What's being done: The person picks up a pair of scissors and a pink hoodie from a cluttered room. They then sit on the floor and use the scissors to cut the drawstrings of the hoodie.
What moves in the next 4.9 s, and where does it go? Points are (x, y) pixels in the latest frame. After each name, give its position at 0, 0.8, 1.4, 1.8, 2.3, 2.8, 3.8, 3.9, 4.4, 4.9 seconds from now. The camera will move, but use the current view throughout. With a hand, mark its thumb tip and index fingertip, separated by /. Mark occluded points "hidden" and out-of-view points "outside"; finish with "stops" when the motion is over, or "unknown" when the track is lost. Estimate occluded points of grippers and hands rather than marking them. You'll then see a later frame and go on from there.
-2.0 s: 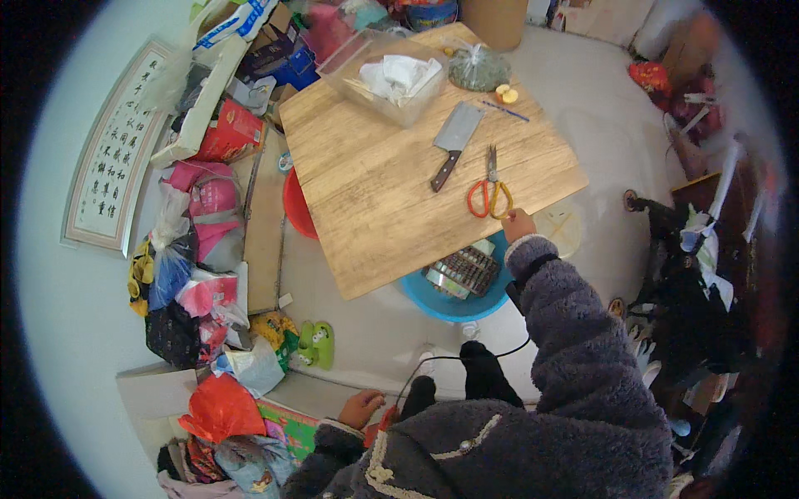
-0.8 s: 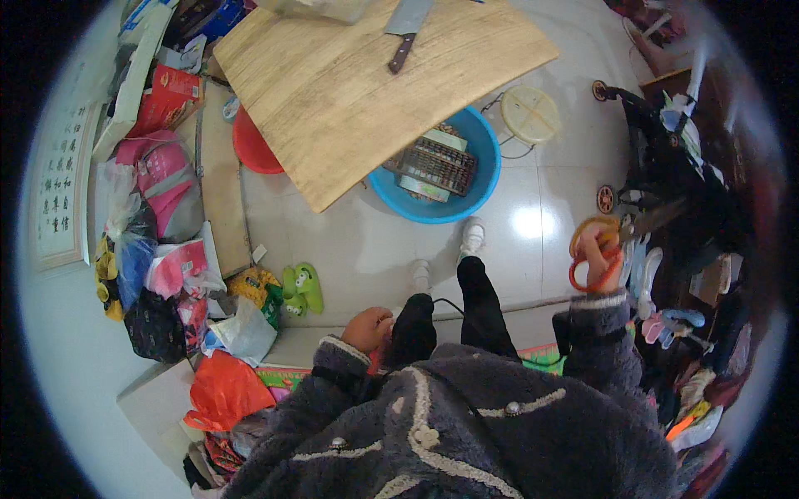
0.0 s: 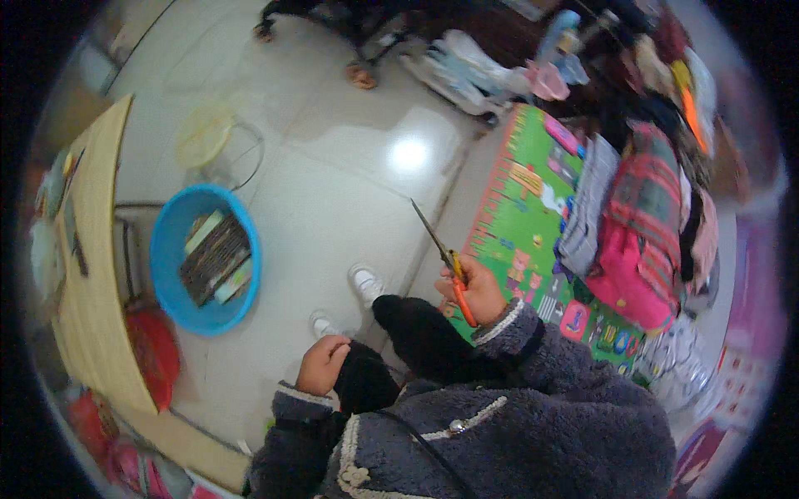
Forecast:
scissors with red and yellow handles: (449, 262) (674, 300) (679, 255) (751, 333) (723, 331) (692, 328) (505, 268) (507, 273) (662, 322) (498, 321)
pink hoodie with cartoon rabbit: (703, 237) (703, 237) (689, 216) (727, 291) (643, 341) (582, 359) (506, 304) (505, 306) (563, 371) (466, 359)
left hand: (346, 347)/(347, 343) (425, 372)/(421, 365) (444, 345)/(439, 339) (457, 332)/(450, 321) (457, 365)/(451, 318) (466, 338)/(463, 311) (465, 314)/(464, 291) (470, 311)/(467, 287) (474, 392)/(466, 379) (398, 399)/(384, 392)
right hand: (437, 286)/(442, 273) (676, 277)/(673, 277) (669, 239)/(666, 237) (731, 312)/(739, 299) (664, 366)/(672, 350) (672, 307)/(675, 304) (499, 272)/(503, 262) (498, 279)/(501, 268) (621, 301)/(630, 294) (495, 315)/(497, 305)

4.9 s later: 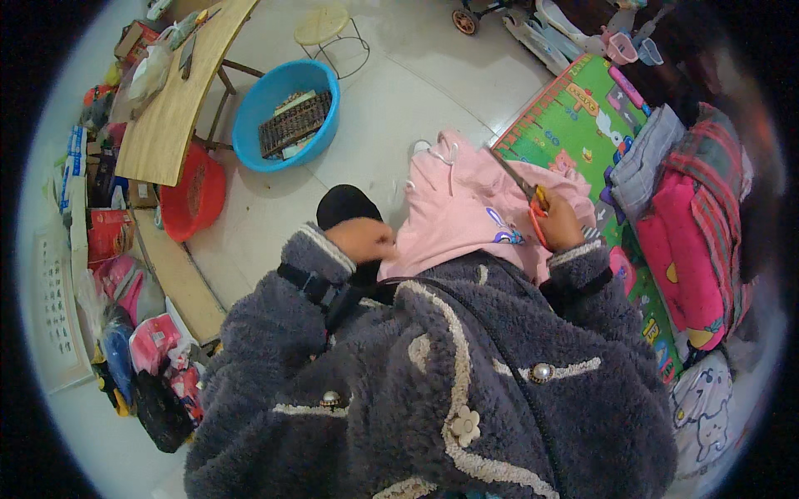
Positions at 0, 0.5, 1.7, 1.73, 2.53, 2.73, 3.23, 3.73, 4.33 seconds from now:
scissors with red and yellow handles: (531, 195) (523, 239) (491, 189) (489, 190) (697, 136) (564, 222) (547, 223) (498, 158) (532, 108)
pink hoodie with cartoon rabbit: (481, 212) (485, 205) (507, 155) (508, 154) (531, 122) (498, 187) (501, 184) (481, 179) (475, 181)
left hand: (393, 249)/(384, 242) (420, 183)/(420, 192) (398, 149)/(419, 151) (398, 149)/(420, 150) (394, 126)/(407, 122) (391, 219)/(394, 230) (412, 177)/(404, 181) (404, 165)/(408, 169) (371, 113)/(389, 114)
right hand: (532, 205)/(537, 197) (522, 252)/(526, 236) (479, 215)/(494, 198) (475, 210)/(491, 192) (674, 150)/(678, 141) (555, 221)/(557, 214) (547, 244)/(554, 225) (491, 170)/(498, 166) (505, 126)/(508, 132)

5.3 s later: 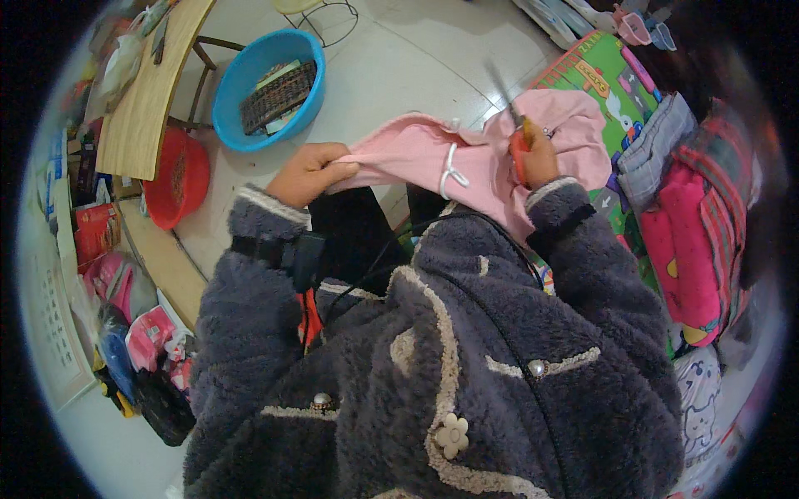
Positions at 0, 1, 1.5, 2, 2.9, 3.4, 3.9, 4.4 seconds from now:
scissors with red and yellow handles: (518, 125) (515, 205) (533, 213) (555, 108) (550, 95) hidden (621, 243) (571, 237)
pink hoodie with cartoon rabbit: (487, 160) (478, 169) (474, 173) (480, 171) (473, 163) (673, 69) (583, 191) (566, 186)
left hand: (350, 170)/(350, 175) (356, 186)/(359, 182) (333, 208)/(340, 192) (333, 163)/(332, 165) (340, 166)/(342, 148) outside (440, 223)/(448, 217) (431, 216)/(456, 206)
right hand: (510, 138)/(514, 125) (515, 222)/(516, 199) (529, 224)/(530, 206) (556, 124)/(566, 116) (553, 108)/(562, 94) unknown

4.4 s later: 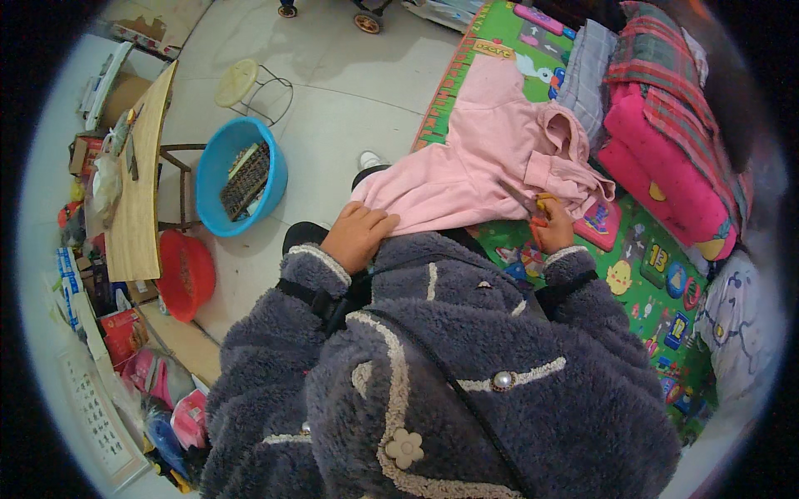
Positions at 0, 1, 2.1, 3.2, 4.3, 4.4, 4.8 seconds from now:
scissors with red and yellow handles: (534, 208) (552, 206) (612, 187) (566, 110) (548, 235) (540, 240) (553, 281)
pink hoodie with cartoon rabbit: (493, 162) (491, 166) (500, 151) (508, 148) (523, 163) (525, 162) (523, 192)
left hand: (377, 239)/(394, 222) (383, 254)/(390, 244) (397, 217)/(403, 216) (392, 134)/(403, 137) (370, 129)/(371, 131) stops
right hand: (536, 220)/(539, 200) (549, 221)/(554, 209) (596, 185)/(605, 178) (566, 121)/(567, 108) (544, 248)/(556, 234) (543, 251)/(553, 236) (551, 289)/(556, 278)

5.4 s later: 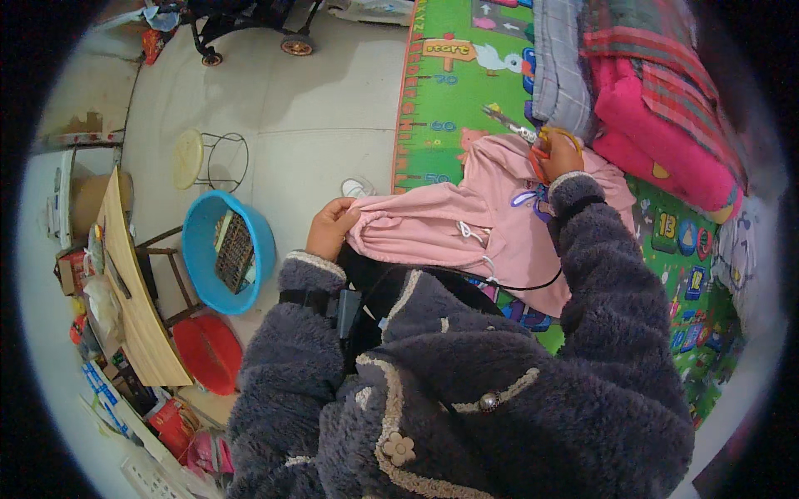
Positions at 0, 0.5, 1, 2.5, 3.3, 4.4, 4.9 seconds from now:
scissors with red and yellow handles: (532, 138) (568, 59) (559, 208) (523, 197) stops
pink hoodie with cartoon rabbit: (506, 218) (513, 186) (516, 188) (517, 182) (512, 185) stops
left hand: (355, 208)/(358, 202) (345, 171)/(345, 166) (442, 215)/(443, 204) (451, 203)/(449, 199) (400, 174)/(400, 178) (420, 225)/(416, 212) (410, 235)/(405, 226)
right hand: (538, 149)/(546, 138) (569, 71)/(577, 58) (545, 216)/(548, 214) (520, 214)/(534, 200) (518, 210)/(535, 198) (498, 251)/(498, 240) (498, 233)/(493, 227)

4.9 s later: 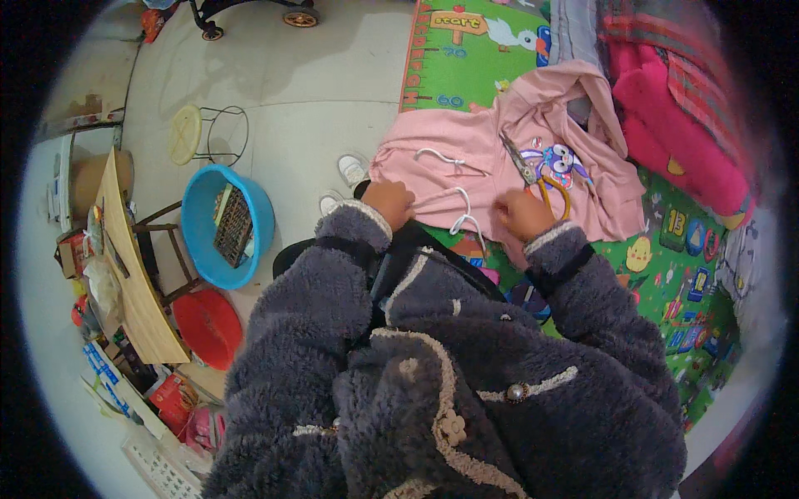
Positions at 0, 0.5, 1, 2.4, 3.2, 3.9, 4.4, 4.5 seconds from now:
pink hoodie with cartoon rabbit: (518, 165) (503, 170) (501, 154) (512, 149) (512, 154) (512, 157) (500, 146) (497, 145)
left hand: (410, 212)/(404, 203) (406, 197)/(405, 195) (388, 151)/(386, 151) (416, 183)/(418, 172) (411, 188)/(406, 182) (404, 164)/(400, 164) (390, 146)/(381, 140) (391, 148)/(383, 141)
right hand: (502, 215)/(497, 208) (519, 104)/(516, 101) (501, 85)/(495, 75) (495, 207)/(493, 200) (490, 204)/(490, 199) (483, 221)/(480, 217) (492, 155)/(494, 148) (482, 145)/(484, 138)

